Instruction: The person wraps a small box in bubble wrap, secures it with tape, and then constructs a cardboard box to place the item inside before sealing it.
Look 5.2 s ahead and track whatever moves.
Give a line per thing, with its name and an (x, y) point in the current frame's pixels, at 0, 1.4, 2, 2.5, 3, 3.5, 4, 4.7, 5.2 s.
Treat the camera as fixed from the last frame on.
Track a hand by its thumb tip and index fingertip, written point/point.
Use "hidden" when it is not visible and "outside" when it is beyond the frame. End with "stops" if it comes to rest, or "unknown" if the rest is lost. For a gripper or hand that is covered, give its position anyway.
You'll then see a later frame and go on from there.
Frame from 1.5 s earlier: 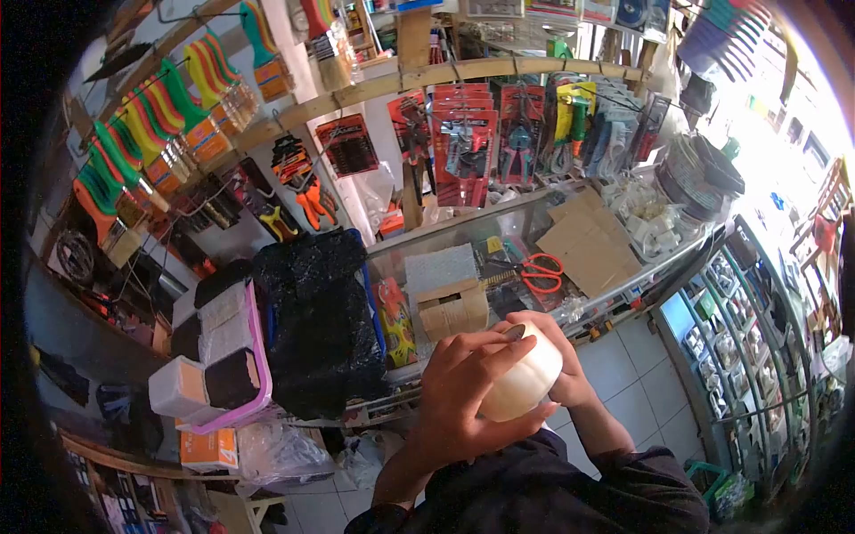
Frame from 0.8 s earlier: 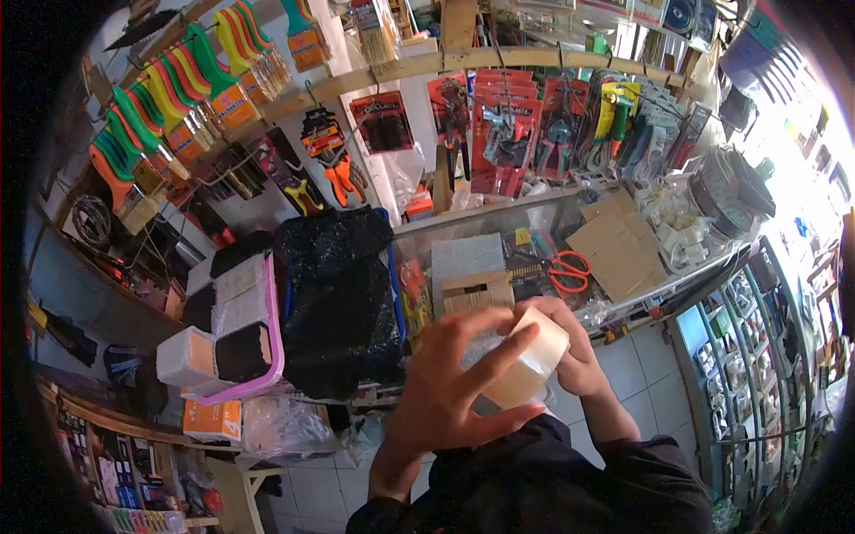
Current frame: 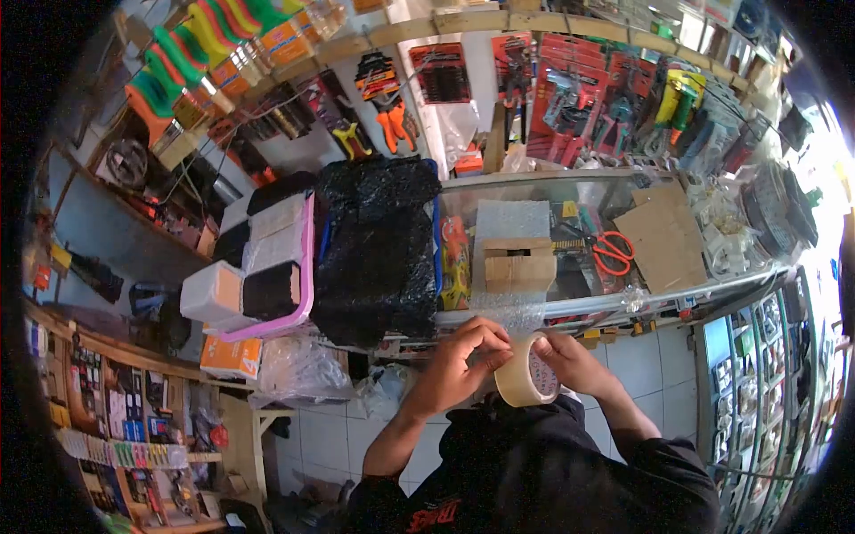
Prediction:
roll of clear packing tape: (526, 371) (477, 414) (489, 410) (489, 408) (480, 410) (486, 406) (491, 412) stops
orange-handled scissors: (597, 246) (597, 246) (597, 246) (598, 246) (603, 244) (610, 324) (558, 371) stops
left hand: (511, 359)/(506, 351) (441, 402)/(437, 398) (477, 389)/(473, 385) (484, 378)/(475, 376) (471, 377)/(470, 378) (481, 374)/(482, 373) (487, 381)/(488, 374) (488, 389)/(486, 382) (492, 388)/(490, 382)
right hand: (534, 344)/(525, 345) (475, 419)/(480, 412) (500, 417)/(497, 410) (617, 259)/(616, 250) (606, 245)/(607, 225) (605, 347)/(592, 325) (553, 398)/(541, 371) (539, 403)/(521, 373) (547, 401)/(530, 371)

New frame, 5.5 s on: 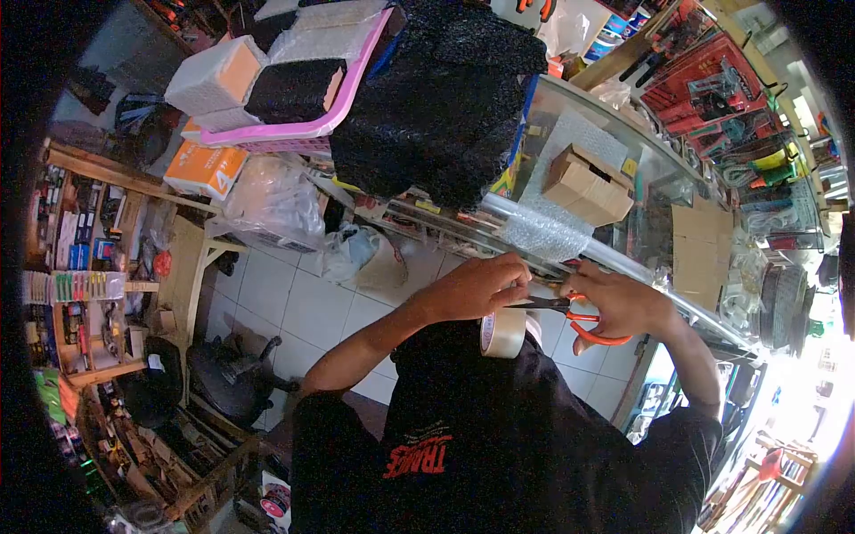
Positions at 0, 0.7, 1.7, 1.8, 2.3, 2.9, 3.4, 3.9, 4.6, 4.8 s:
roll of clear packing tape: (502, 332) (507, 309) (456, 105) stops
orange-handled scissors: (574, 314) (681, 284) (649, 227) stops
cut strip of clear tape: hidden hidden hidden hidden (626, 217) (637, 237) (649, 214) (626, 206) stops
left hand: (523, 292)/(519, 283) (518, 343)/(510, 255) (479, 126)/(493, 37) (483, 115)/(489, 35) (564, 258)/(604, 167) (616, 307)/(632, 236) (618, 212)/(628, 178) (601, 204)/(617, 188) (604, 216)/(619, 196) (606, 215)/(616, 196)
right hand: (577, 353)/(570, 295) (667, 275)/(672, 269) (664, 236)/(679, 223) (668, 239)/(683, 227) (640, 252)/(642, 228) (645, 243)/(644, 228) (647, 222)/(662, 217) (622, 213)/(645, 211) (621, 211)/(644, 207) (632, 214)/(648, 210)

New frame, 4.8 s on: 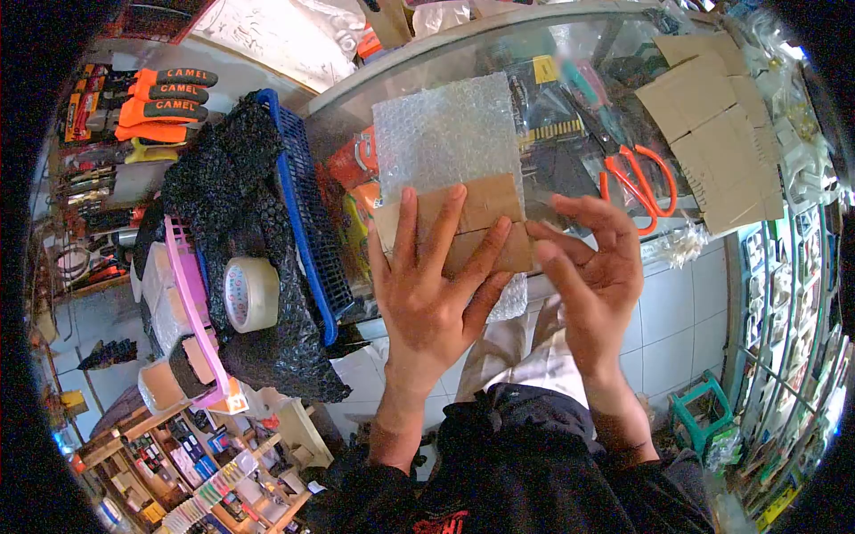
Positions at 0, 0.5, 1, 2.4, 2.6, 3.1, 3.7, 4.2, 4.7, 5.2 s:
small brown cardboard box: (456, 228) (456, 228) (456, 226) (459, 222) (456, 220) (444, 212) (450, 219) stops
left hand: (505, 274)/(502, 223) (506, 274)/(501, 218) (505, 272)/(513, 220) (504, 275)/(520, 225) (505, 278)/(514, 228) (500, 272)/(483, 222) (502, 272)/(480, 215) stops
right hand: (545, 248)/(581, 196) (582, 229)/(562, 191) (573, 227)/(559, 196) (530, 224)/(573, 178) (541, 213)/(573, 165) (504, 226)/(529, 191) (525, 205)/(545, 192) (517, 205)/(529, 185) (518, 260)/(543, 196) (511, 303)/(525, 234)

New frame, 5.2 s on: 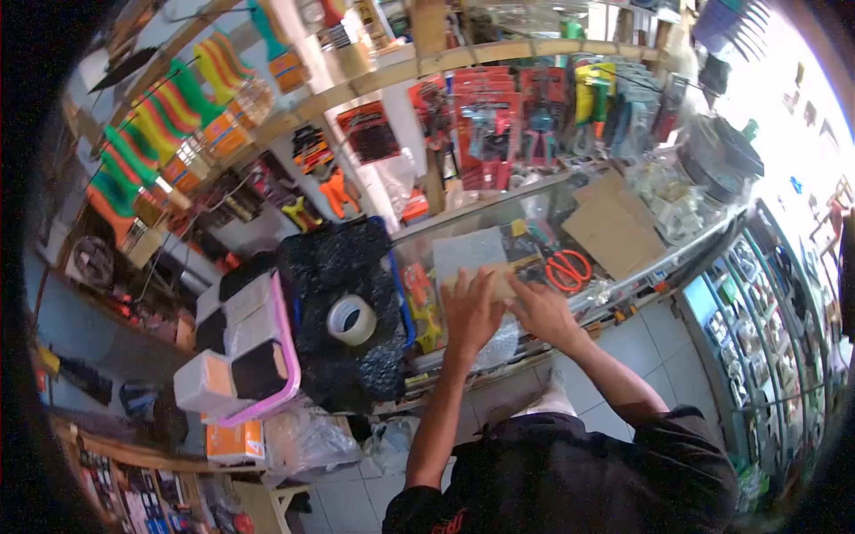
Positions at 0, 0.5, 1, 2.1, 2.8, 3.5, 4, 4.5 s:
roll of clear packing tape: (351, 320) (351, 320) (351, 320) (365, 312) (471, 366) (488, 407) (503, 442) (510, 445)
left hand: (504, 301)/(492, 273) (508, 302)/(493, 273) (469, 320)/(454, 295) (356, 342)/(357, 329) (437, 363)/(433, 326) (470, 387)/(470, 386) (494, 419)/(489, 417) (500, 420)/(498, 418)
right hand: (508, 304)/(510, 276) (506, 306)/(509, 276) (512, 312)/(524, 276) (515, 321)/(509, 297) (478, 400)/(484, 382) (494, 428)/(499, 414) (540, 351)/(542, 341) (553, 267)/(556, 252)

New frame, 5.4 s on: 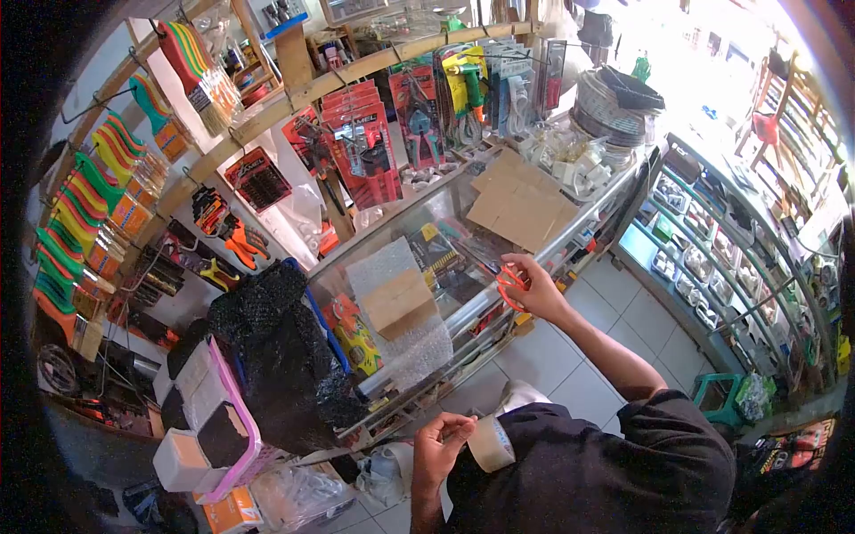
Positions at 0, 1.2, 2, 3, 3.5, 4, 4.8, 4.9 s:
roll of clear packing tape: (490, 445) (613, 453) (626, 468) (610, 480) (550, 462) (336, 409) (280, 376) (280, 376)
orange-handled scissors: (500, 276) (669, 389) (665, 418) (639, 433) (578, 367) (458, 263) (448, 258) (448, 251)
cut strip of clear tape: hidden hidden hidden hidden hidden hidden (294, 313) (347, 301)
left hand: (472, 425)/(469, 421) (605, 430)/(604, 430) (617, 446)/(618, 448) (592, 462)/(586, 457) (548, 449)/(511, 430) (364, 418)/(289, 382) (310, 373)/(294, 307) (362, 361)/(345, 297)
right hand: (504, 293)/(503, 260) (669, 408)/(647, 390) (668, 437)/(645, 417) (648, 450)/(627, 429) (586, 392)/(570, 360) (463, 266)/(464, 251) (445, 263)/(445, 245) (437, 265)/(429, 256)

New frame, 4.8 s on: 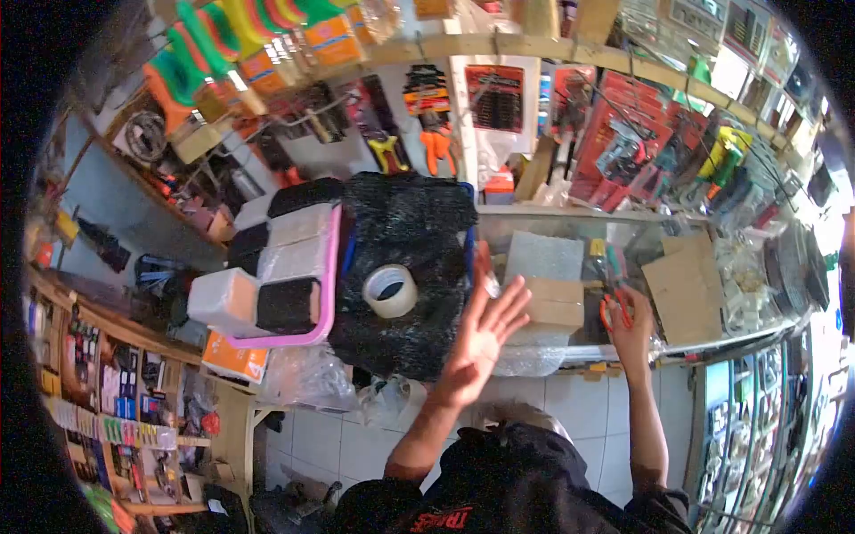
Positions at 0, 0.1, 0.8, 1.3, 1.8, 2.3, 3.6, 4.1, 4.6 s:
cut strip of clear tape: (490, 284) (543, 305) (568, 338) (560, 348) (563, 347) (519, 312) (513, 301) stops
left hand: (475, 365)/(484, 268) (526, 380)/(535, 292) (564, 365)/(552, 331) (554, 348)/(550, 345) (559, 347)/(556, 345) (523, 311)/(520, 313) (515, 298)/(513, 299) (514, 293)/(504, 293) (515, 296)/(510, 293)
right hand: (612, 306)/(622, 289) (615, 312)/(612, 296) (579, 336)/(587, 320) (570, 346)/(576, 309) (573, 347)/(577, 312) (566, 328)/(573, 291) (539, 324)/(534, 296) stops

